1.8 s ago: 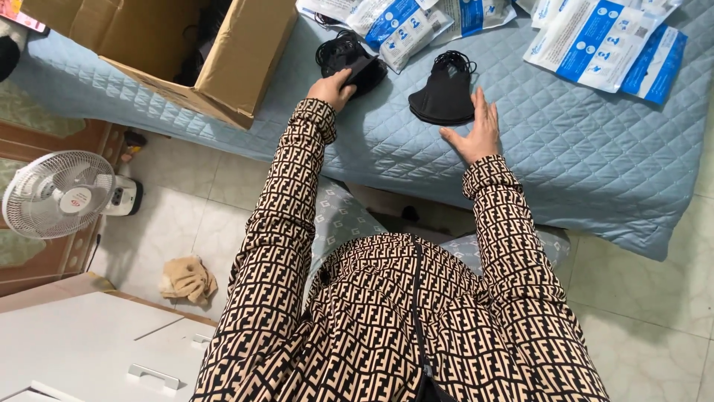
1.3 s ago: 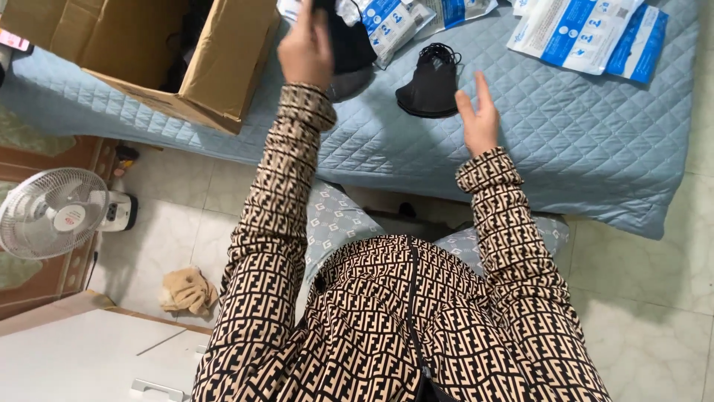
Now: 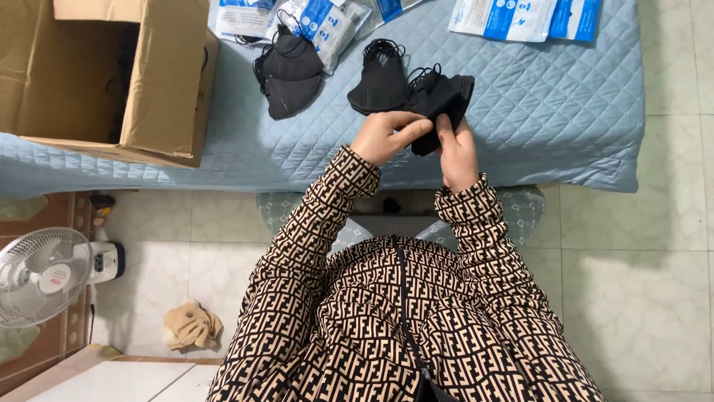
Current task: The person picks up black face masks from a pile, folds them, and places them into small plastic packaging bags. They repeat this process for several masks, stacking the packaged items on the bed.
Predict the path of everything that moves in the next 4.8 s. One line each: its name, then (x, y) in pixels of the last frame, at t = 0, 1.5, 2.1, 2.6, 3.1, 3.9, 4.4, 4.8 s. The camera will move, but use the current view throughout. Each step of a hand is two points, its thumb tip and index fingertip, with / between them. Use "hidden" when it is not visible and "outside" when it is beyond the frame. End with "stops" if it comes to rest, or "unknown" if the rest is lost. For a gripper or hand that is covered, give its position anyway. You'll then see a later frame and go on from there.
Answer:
bunch of black face masks: (440, 107) (475, 102) (477, 106) (478, 107) (469, 109) (470, 106) (468, 107) (450, 111)
left hand: (424, 121)/(425, 117) (368, 64)/(373, 39) (312, 85)/(289, 48) (297, 42)/(288, 15) (399, 111)/(389, 95) (333, 64)/(324, 43) (398, 109)/(388, 92) (435, 121)/(431, 94)
right hand: (444, 117)/(440, 107) (489, 115)/(483, 106) (488, 117)/(483, 107) (489, 116)/(484, 105) (480, 121)/(477, 110) (485, 110)/(475, 102) (488, 114)/(471, 103) (461, 119)/(455, 115)

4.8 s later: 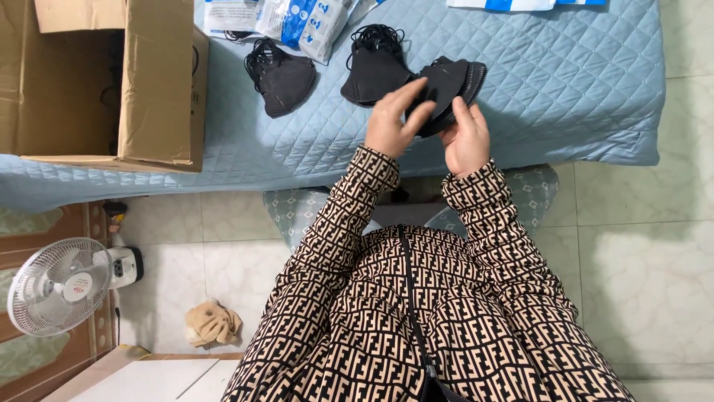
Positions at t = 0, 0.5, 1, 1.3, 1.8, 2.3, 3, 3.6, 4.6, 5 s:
left hand: (433, 105)/(426, 77) (401, 108)/(412, 63) (399, 100)/(404, 60) (354, 55)/(353, 24) (388, 96)/(385, 76) (379, 82)/(376, 65) (387, 93)/(381, 75) (387, 87)/(386, 70) (396, 101)/(391, 77) (435, 124)/(426, 92)

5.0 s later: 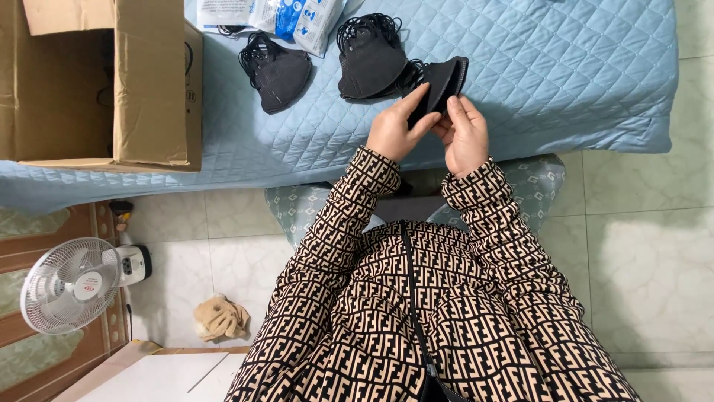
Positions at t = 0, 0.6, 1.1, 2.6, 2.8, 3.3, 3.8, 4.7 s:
left hand: (435, 116)/(425, 83) (424, 108)/(422, 93) (420, 110)/(422, 93) (436, 116)/(430, 79) (409, 105)/(420, 80) (372, 87)/(375, 68) (443, 116)/(438, 86) (426, 103)/(429, 77)
right hand: (454, 100)/(446, 96) (444, 102)/(441, 91) (440, 106)/(443, 92) (455, 100)/(446, 93) (456, 101)/(451, 100) (475, 99)/(468, 97) (451, 101)/(449, 93) (443, 103)/(447, 88)

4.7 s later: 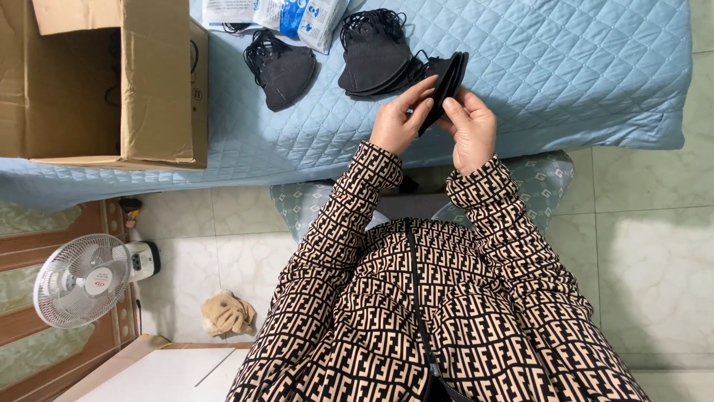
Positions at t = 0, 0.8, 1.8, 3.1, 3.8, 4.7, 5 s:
stack of black face masks: (375, 59) (375, 59) (375, 59) (384, 81) (389, 67) (377, 88) (387, 76)
bunch of black face masks: (442, 88) (442, 87) (371, 34) hidden hidden hidden hidden
left hand: (429, 100)/(433, 73) (429, 105)/(427, 82) (361, 69)/(369, 45) (393, 88)/(375, 45) (394, 87)/(374, 71) (390, 103)/(371, 67) (381, 97)/(352, 62)
right hand: (447, 100)/(451, 84) (451, 102)/(452, 90) (447, 82)/(443, 70) (405, 83)/(407, 49) (411, 69)/(427, 61) (393, 95)/(384, 65) (404, 73)/(412, 47)

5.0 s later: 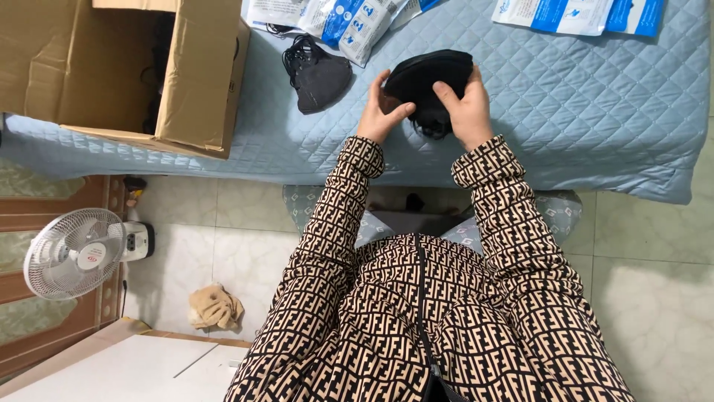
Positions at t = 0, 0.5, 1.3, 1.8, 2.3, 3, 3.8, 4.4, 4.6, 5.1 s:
stack of black face masks: (428, 85) (399, 82) (387, 93) (388, 91) (385, 86) (384, 88) (405, 98) (397, 97) (411, 102) (417, 108)
blue and white plastic packaging bag: (552, 12) (552, 12) outside (527, 3) (483, 41) (484, 45) (472, 77) (482, 71) stops
left hand: (411, 108)/(387, 71) (405, 85)/(393, 76) (386, 96)/(377, 88) (386, 93)/(371, 81) (385, 89)/(374, 80) (381, 102)/(375, 89) (405, 103)/(393, 94) (388, 98)/(379, 92) (405, 101)/(396, 94) (415, 110)/(407, 93)
right hand: (439, 87)/(450, 64) (436, 93)/(443, 80) (490, 21)/(505, 13) (485, 53)/(497, 46) (464, 81)/(476, 61) (457, 70)/(464, 66) (445, 92)/(447, 99) (440, 103)/(447, 101) (443, 103)/(449, 105) (447, 94)/(448, 100)

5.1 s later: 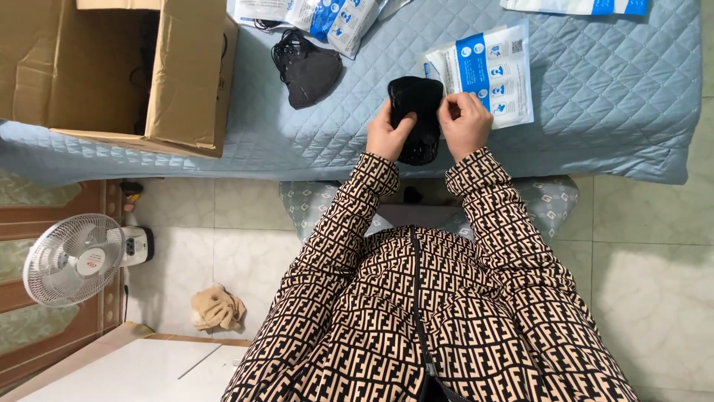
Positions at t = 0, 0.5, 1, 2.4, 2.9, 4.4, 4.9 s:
stack of black face masks: (416, 114) (422, 122) (418, 128) (426, 136) (428, 132) (429, 122) (438, 99)
blue and white plastic packaging bag: (481, 78) (487, 65) (462, 70) (483, 87) (486, 85) (476, 83) (454, 86)
left hand: (414, 116)/(405, 99) (420, 120)/(414, 101) (418, 101)/(414, 90) (423, 109)/(420, 102) (428, 112)/(423, 95) (434, 122)/(429, 114) (428, 115)/(430, 112)
right hand: (446, 99)/(448, 105) (447, 99)/(453, 108) (436, 107)/(439, 110) (440, 105)/(440, 106) (441, 100)/(443, 102) (441, 100)/(444, 102) (422, 116)/(424, 116)

